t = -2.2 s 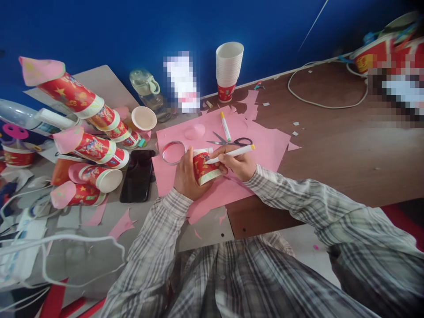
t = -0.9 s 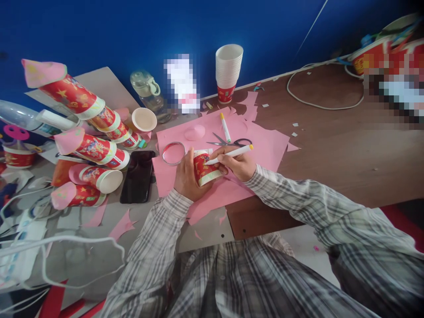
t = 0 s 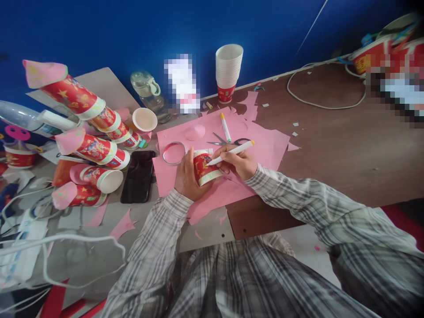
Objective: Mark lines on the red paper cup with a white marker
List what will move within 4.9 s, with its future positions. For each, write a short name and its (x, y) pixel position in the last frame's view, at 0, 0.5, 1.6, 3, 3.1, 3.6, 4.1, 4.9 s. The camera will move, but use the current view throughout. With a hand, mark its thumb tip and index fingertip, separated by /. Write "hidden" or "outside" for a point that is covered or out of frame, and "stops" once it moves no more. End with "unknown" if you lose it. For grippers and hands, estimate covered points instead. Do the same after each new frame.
right hand: (221, 154)/(215, 158) (222, 153)/(219, 157) (222, 157)/(219, 161) (216, 160)/(211, 162) (218, 160)/(213, 163) stops

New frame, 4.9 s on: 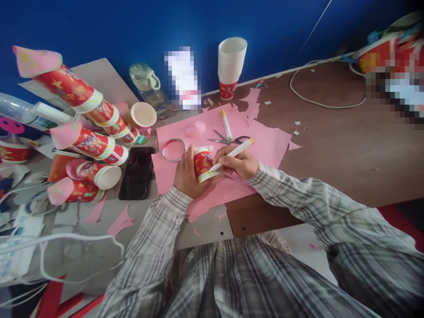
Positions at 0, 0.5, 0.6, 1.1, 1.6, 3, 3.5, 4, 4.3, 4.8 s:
red paper cup: (205, 163) (200, 161) (199, 160) (199, 162) (200, 162) (197, 159) (202, 159) stops
white marker with yellow end: (232, 155) (237, 152) (234, 156) (226, 171) (224, 175) (235, 159) (227, 175) (241, 148) (242, 149) (239, 158)
left hand: (217, 175)/(193, 146) (209, 170)/(182, 144) (208, 170)/(180, 144) (212, 173)/(183, 143) (212, 170)/(185, 144) (211, 171)/(177, 144) (216, 178)/(182, 144) (212, 169)/(181, 144) (213, 168)/(184, 144) (214, 168)/(189, 145)
right hand: (219, 158)/(215, 162) (223, 154)/(218, 141) (221, 162)/(216, 144) (217, 167)/(209, 155) (217, 169)/(206, 160) (220, 161)/(216, 144) (221, 167)/(209, 160) (237, 146)/(221, 141) (246, 140)/(221, 146) (231, 154)/(218, 154)

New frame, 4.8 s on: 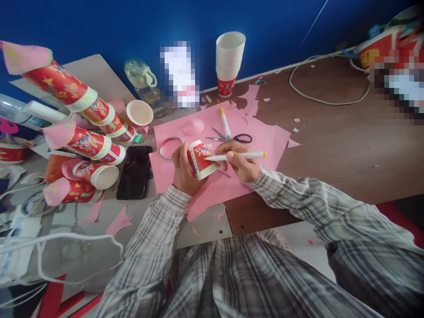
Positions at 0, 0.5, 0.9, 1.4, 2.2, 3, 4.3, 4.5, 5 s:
white marker with yellow end: (237, 156) (232, 150) (230, 142) (230, 146) (232, 148) (233, 150) (234, 148) (232, 154) (231, 155)
right hand: (229, 152)/(216, 153) (220, 160)/(215, 154) (221, 151)/(218, 159) (217, 156)/(217, 161) (217, 155)/(213, 152) (218, 155)/(216, 155) (220, 155)/(216, 152) (219, 158)/(214, 154) (217, 157)/(213, 156)

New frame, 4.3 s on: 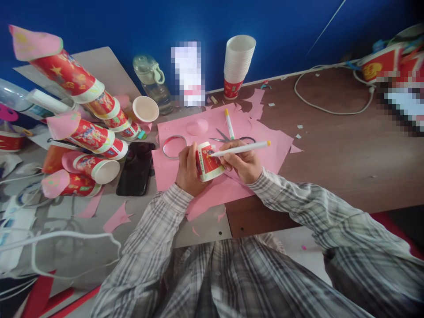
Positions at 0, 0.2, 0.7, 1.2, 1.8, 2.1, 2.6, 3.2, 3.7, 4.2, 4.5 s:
white marker with yellow end: (240, 149) (239, 155) (237, 156) (237, 157) (246, 153) (245, 151) (245, 148) (242, 147) (247, 149) (244, 158) (239, 162)
right hand: (227, 156)/(223, 152) (226, 158)/(220, 154) (224, 158)/(219, 156) (223, 159)/(219, 158) (232, 152)/(228, 154) (235, 149)/(226, 144) (232, 148)/(231, 136) (230, 148)/(229, 137) (237, 147)/(228, 139) (232, 156)/(222, 157) (226, 161)/(219, 161)

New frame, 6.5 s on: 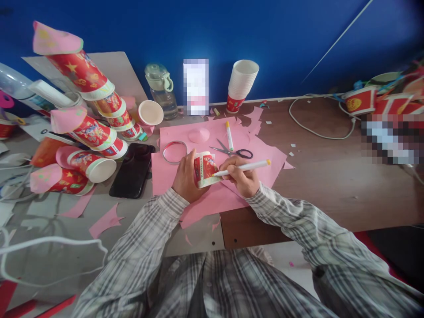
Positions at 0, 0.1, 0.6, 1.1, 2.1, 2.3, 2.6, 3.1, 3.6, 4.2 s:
right hand: (230, 166)/(223, 171) (231, 164)/(223, 169) (227, 168)/(219, 168) (226, 169)/(219, 171) (230, 167)/(222, 172) (233, 164)/(224, 168) (232, 164)/(223, 167) (231, 165)/(223, 168) (232, 161)/(224, 165) (242, 159)/(228, 156)

